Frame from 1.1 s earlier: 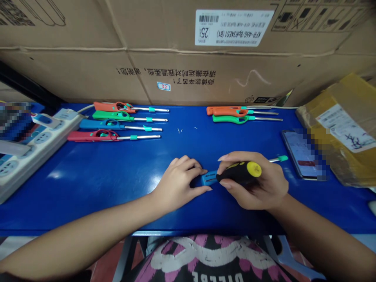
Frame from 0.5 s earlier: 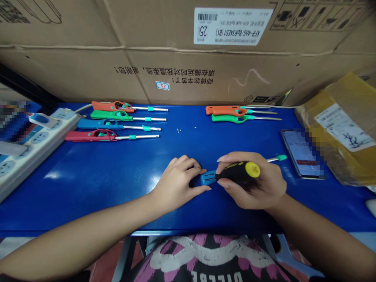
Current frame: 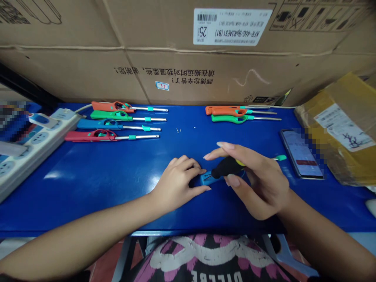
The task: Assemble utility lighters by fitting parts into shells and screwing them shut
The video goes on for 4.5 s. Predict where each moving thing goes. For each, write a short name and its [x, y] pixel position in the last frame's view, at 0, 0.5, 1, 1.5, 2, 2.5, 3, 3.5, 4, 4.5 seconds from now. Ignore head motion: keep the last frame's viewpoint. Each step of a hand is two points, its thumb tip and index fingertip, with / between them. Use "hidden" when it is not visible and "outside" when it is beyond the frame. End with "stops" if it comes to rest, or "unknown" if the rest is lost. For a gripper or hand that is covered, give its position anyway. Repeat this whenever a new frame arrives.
black and yellow screwdriver: [231, 166] [230, 172] [235, 169] [235, 166] [235, 168] [233, 170] [236, 171] [232, 167] [234, 173] [232, 167]
right hand: [227, 178]/[221, 147] [225, 180]/[216, 156] [226, 184]/[215, 151] [228, 176]/[218, 142] [227, 188]/[214, 151] [230, 179]/[216, 154] [220, 191]/[216, 145] [232, 180]/[219, 146] [230, 184]/[217, 156] [239, 176]/[218, 147]

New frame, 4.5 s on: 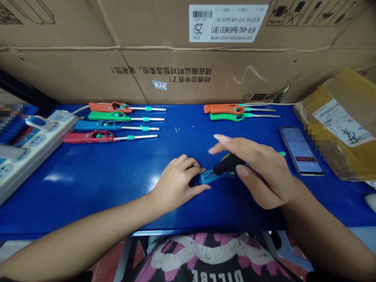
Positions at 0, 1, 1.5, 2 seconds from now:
black and yellow screwdriver: [230, 164] [223, 170] [225, 174] [222, 170]
right hand: [237, 173]/[215, 145] [229, 178]/[213, 160] [222, 186]/[211, 167] [229, 175]/[211, 165]

